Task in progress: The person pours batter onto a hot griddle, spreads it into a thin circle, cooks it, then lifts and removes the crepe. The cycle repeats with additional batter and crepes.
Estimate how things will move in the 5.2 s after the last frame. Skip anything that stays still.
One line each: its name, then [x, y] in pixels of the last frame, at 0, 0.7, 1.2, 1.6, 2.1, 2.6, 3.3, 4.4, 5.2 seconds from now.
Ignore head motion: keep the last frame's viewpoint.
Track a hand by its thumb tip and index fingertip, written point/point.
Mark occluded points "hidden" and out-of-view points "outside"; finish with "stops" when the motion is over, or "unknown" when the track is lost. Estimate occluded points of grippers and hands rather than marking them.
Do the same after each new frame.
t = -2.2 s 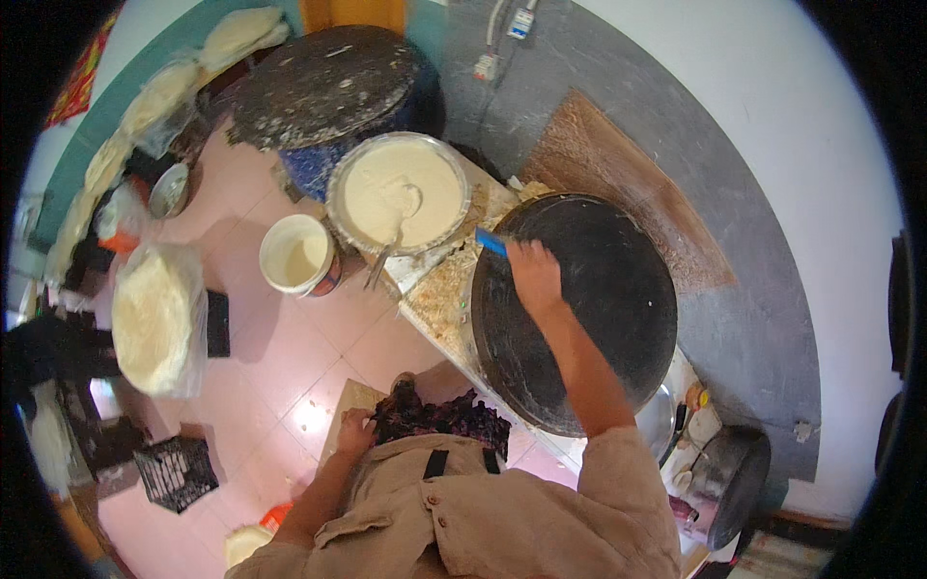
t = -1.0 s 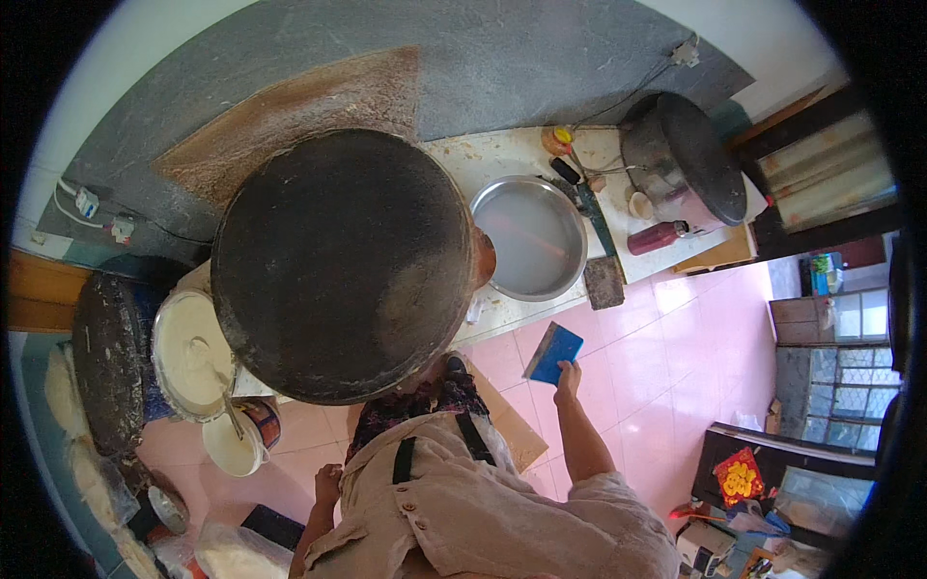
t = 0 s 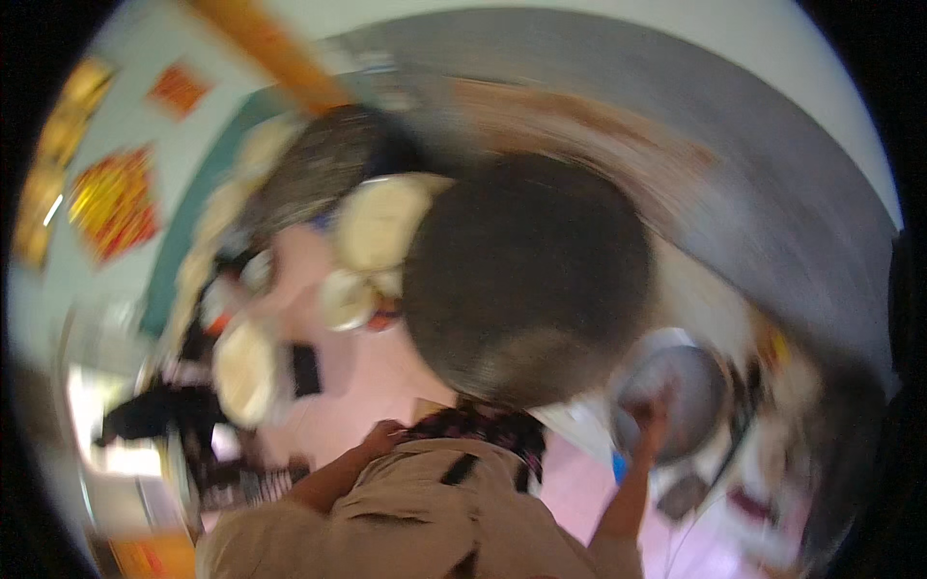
half-moon wooden batter spreader: [639, 408] [673, 398] [670, 404] [657, 400] [660, 412] [663, 424] [673, 444] [673, 402] [663, 392]
metal ladle: [377, 258] [377, 258] [377, 258] [386, 248] [384, 249] [375, 250] [365, 250] [347, 251] [304, 224]
left hand: [404, 435]/[406, 429] [370, 372]/[370, 372] [384, 289]/[395, 298] [407, 274]/[410, 278] [400, 274]/[401, 276] [382, 276]/[383, 275] [385, 261]/[386, 264] [367, 266]/[370, 271] [316, 248]/[327, 248]
right hand: [636, 403]/[649, 399] [671, 385]/[684, 385] [688, 409]/[707, 409] [680, 405]/[697, 396] [656, 376]/[669, 365] [682, 433]/[698, 423] [694, 452]/[716, 456] [699, 414]/[712, 413] [691, 404]/[707, 401]

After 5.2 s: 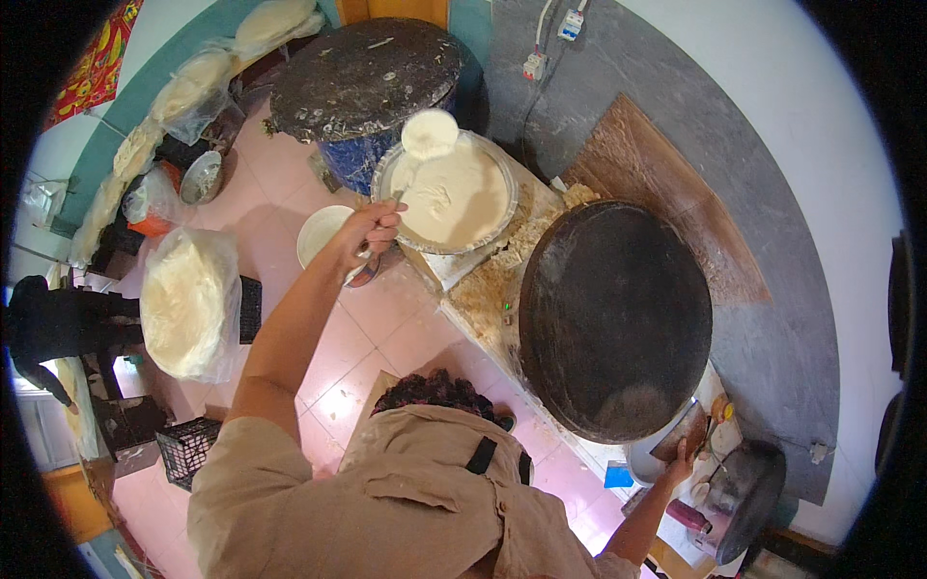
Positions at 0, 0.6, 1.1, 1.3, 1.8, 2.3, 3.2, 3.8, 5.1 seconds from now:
half-moon wooden batter spreader: [682, 434] [685, 385] [682, 316] [684, 332] [692, 294] [656, 232] [674, 259] [655, 226] [600, 264]
metal ladle: [411, 169] [402, 180] [404, 198] [442, 185] [616, 203] [623, 227] [648, 227] [663, 212] [431, 221]
left hand: [390, 203]/[403, 208] [394, 203]/[405, 214] [388, 220]/[379, 242] [411, 211]/[422, 226] [582, 237]/[572, 240] [581, 262]/[577, 248] [615, 268]/[614, 273] [605, 262]/[615, 273] [411, 242]/[416, 249]
right hand: [685, 441]/[690, 440] [685, 375]/[694, 366] [692, 330]/[694, 312] [694, 340]/[695, 327] [700, 308]/[709, 297] [666, 245]/[671, 235] [681, 274]/[687, 266] [660, 238]/[669, 229] [619, 277]/[622, 269]

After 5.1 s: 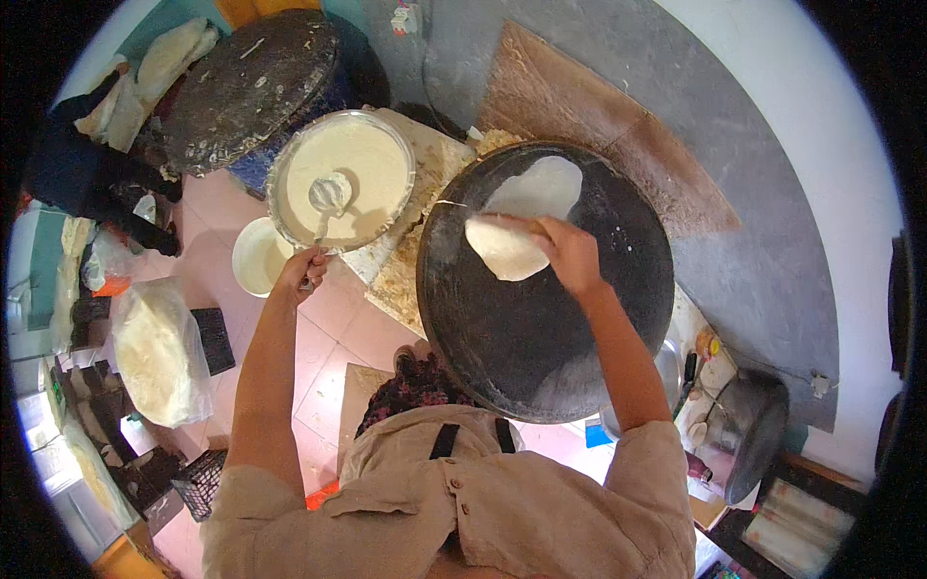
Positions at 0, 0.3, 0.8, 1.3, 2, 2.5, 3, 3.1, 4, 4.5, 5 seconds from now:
half-moon wooden batter spreader: [510, 224] [526, 274] [524, 317] [518, 316] [532, 358] [541, 373] [564, 371] [585, 361] [613, 363] [624, 334] [638, 317]
left hand: [316, 245]/[322, 251] [311, 256]/[325, 269] [321, 362]/[331, 371] [351, 430]/[355, 427] [402, 479]/[406, 475] [405, 474]/[409, 469] [406, 467]/[409, 463] [406, 463]/[409, 460] [385, 435]/[387, 434] [388, 441]/[389, 439] [392, 445]/[394, 444]
right hand: [536, 235]/[540, 225] [550, 285]/[555, 274] [555, 321]/[555, 308] [547, 310]/[541, 296] [561, 335]/[546, 326] [551, 349]/[539, 348] [580, 353]/[569, 348] [606, 350]/[597, 340] [605, 363]/[616, 351] [626, 355]/[636, 343] [649, 335]/[656, 321]

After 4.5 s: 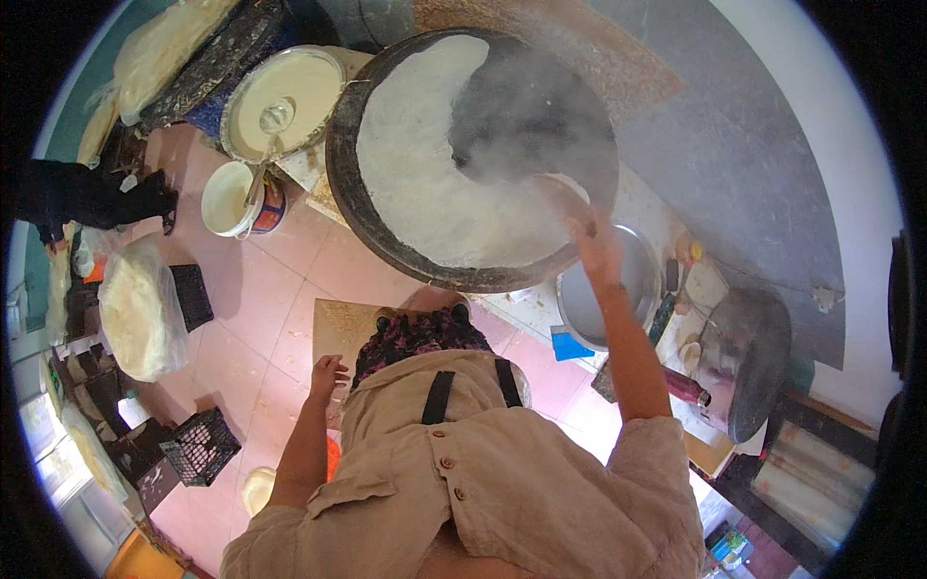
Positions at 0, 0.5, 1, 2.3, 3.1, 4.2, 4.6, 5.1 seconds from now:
half-moon wooden batter spreader: [565, 201] [578, 183] [587, 159] [624, 120] [558, 59] [489, 112] [481, 116] [467, 146]
left hand: [337, 357]/[341, 358] [341, 362]/[346, 363] [354, 364]/[357, 366] [322, 348]/[329, 351] [310, 338]/[317, 341] [320, 335]/[327, 337] [324, 337]/[331, 339] [321, 346]/[328, 348]
right hand: [570, 224]/[583, 213] [595, 200]/[602, 187] [605, 167]/[604, 157] [627, 127]/[637, 134] [559, 64]/[571, 61] [514, 116]/[510, 109] [510, 123]/[505, 115] [509, 146]/[499, 139]

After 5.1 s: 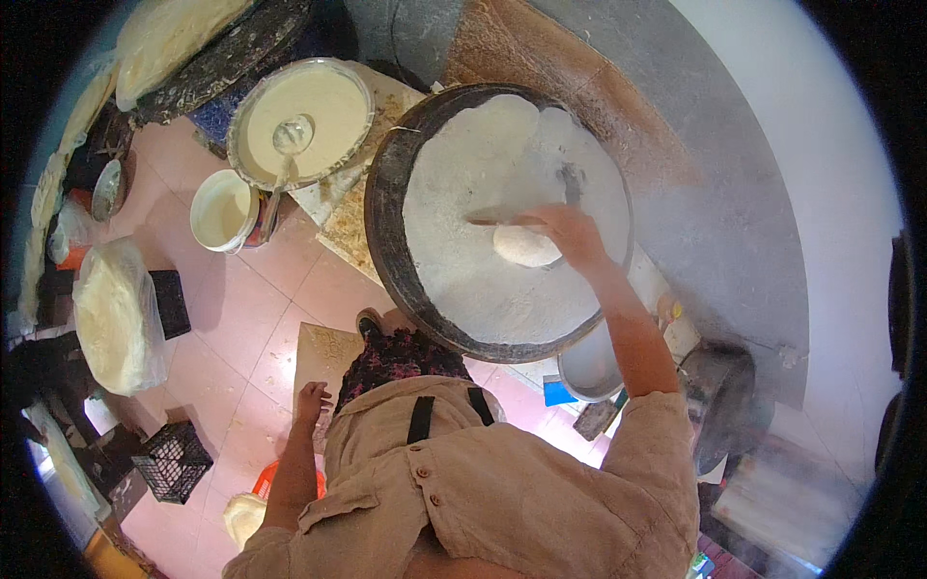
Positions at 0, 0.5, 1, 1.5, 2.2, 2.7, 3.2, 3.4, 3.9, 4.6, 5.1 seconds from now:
half-moon wooden batter spreader: [505, 217] [576, 259] [555, 265] [568, 216] [569, 152] [607, 169] [527, 203] [560, 190] [549, 240] [369, 88] [486, 167]
left hand: [320, 383]/[326, 384] [323, 375]/[328, 377] [318, 362]/[323, 365] [318, 375]/[323, 377] [317, 379]/[321, 381] [306, 365]/[312, 367] [305, 358]/[310, 360] [301, 357]/[307, 359] [303, 342]/[309, 344] [285, 370]/[290, 371] [282, 362]/[287, 361]
right hand: [547, 226]/[537, 215] [602, 282]/[599, 269] [571, 282]/[561, 266] [592, 230]/[586, 218] [596, 170]/[594, 161] [606, 187]/[619, 187] [561, 214]/[563, 207] [576, 212]/[580, 205] [550, 249]/[557, 246] [372, 105]/[389, 98] [505, 195]/[501, 180]

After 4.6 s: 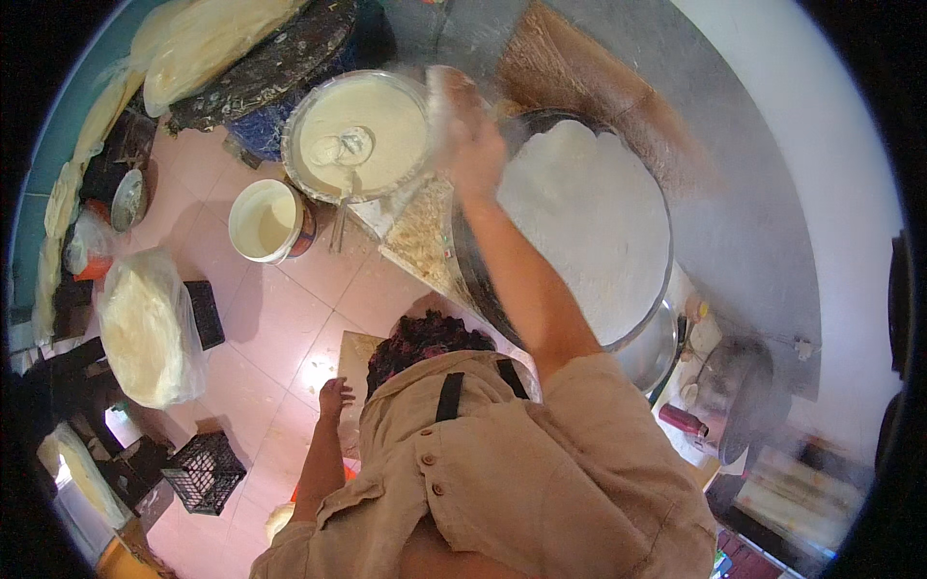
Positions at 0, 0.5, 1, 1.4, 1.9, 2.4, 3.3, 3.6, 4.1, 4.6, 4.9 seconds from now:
half-moon wooden batter spreader: [449, 110] [550, 186] [570, 196] [624, 237] [617, 262] [619, 212] [651, 296] [637, 333] [619, 324] [602, 301] [605, 304]
left hand: [340, 379]/[345, 380] [338, 372]/[342, 371] [411, 280]/[421, 275] [484, 269]/[497, 264] [497, 310]/[505, 300] [497, 331]/[505, 320] [518, 329]/[524, 318] [546, 352]/[549, 343] [559, 379]/[560, 369] [558, 392]/[559, 381] [553, 396]/[553, 384]
right hand: [455, 127]/[467, 120] [565, 211]/[561, 197] [581, 216]/[569, 197] [625, 257]/[621, 242] [628, 281]/[629, 267] [619, 215]/[624, 212] [649, 316]/[654, 309] [633, 340]/[640, 340] [612, 334]/[621, 330] [595, 302]/[598, 299] [611, 319]/[615, 317]

